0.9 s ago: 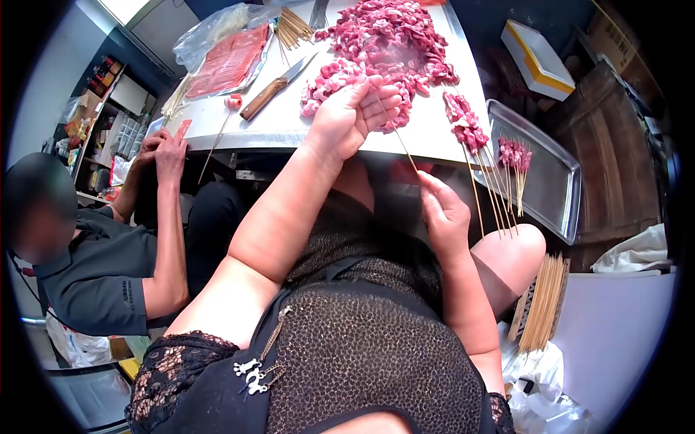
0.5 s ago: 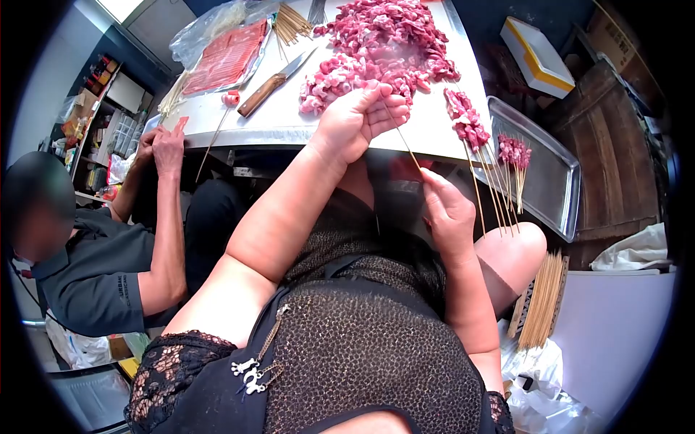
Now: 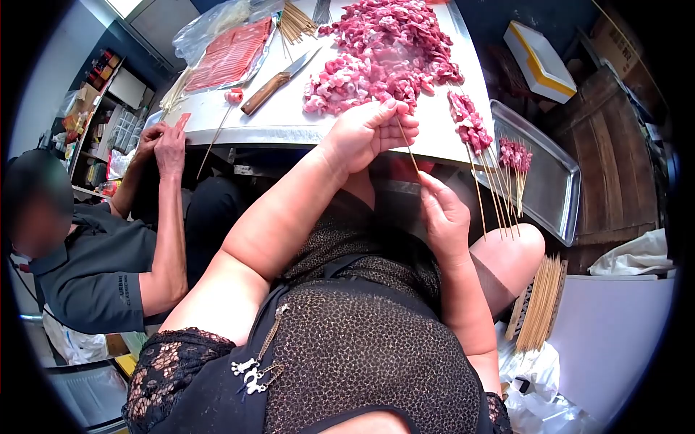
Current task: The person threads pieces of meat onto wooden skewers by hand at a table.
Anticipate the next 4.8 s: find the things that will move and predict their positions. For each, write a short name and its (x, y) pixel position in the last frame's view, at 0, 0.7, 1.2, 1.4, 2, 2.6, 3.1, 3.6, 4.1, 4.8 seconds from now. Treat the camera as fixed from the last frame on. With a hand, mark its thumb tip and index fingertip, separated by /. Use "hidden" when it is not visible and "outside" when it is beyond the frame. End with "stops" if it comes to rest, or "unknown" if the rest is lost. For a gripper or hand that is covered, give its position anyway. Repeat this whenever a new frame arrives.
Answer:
wooden skewer: (413, 158) (418, 159) (418, 163) (410, 165) (412, 164) (414, 164) (404, 167) (407, 158) (417, 162) (454, 156)
dark red meat piece: hidden hidden hidden (389, 110) (393, 111) (391, 112) (390, 118) (395, 120) (413, 141) (454, 140)
left hand: (390, 103)/(406, 110) (378, 112)/(396, 120) (388, 118)/(403, 126) (374, 99)/(390, 99) (383, 101)/(397, 101) (379, 90)/(395, 92) (378, 106)/(393, 108) (384, 105)/(401, 109) (407, 124)/(424, 134) (436, 74)/(430, 68)
right hand: (424, 191)/(420, 174) (428, 191)/(426, 176) (427, 196)/(426, 180) (423, 197)/(421, 182) (422, 193)/(421, 177) (423, 196)/(419, 180) (412, 196)/(406, 180) (414, 182)/(406, 168) (423, 175)/(412, 168) (455, 172)/(445, 163)

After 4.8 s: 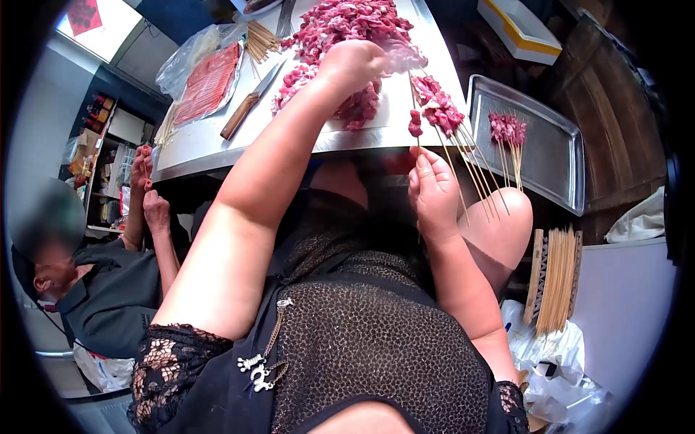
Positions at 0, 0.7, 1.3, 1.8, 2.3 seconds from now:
wooden skewer: (418, 142) (384, 157) (390, 159) (385, 157) (405, 144)
dark red meat piece: (415, 126) (377, 144) (382, 150) (380, 148) (399, 132)
pink meat piece: hidden (328, 80) (339, 87) (372, 126) (393, 110)
left hand: (387, 63)/(381, 57) (332, 77)/(343, 75) (334, 88)/(349, 87) (363, 116)/(378, 115) (339, 77)/(337, 78)
right hand: (421, 158)/(410, 151) (391, 171)/(383, 164) (400, 173)/(395, 164) (393, 173)/(385, 163) (411, 161)/(402, 153)

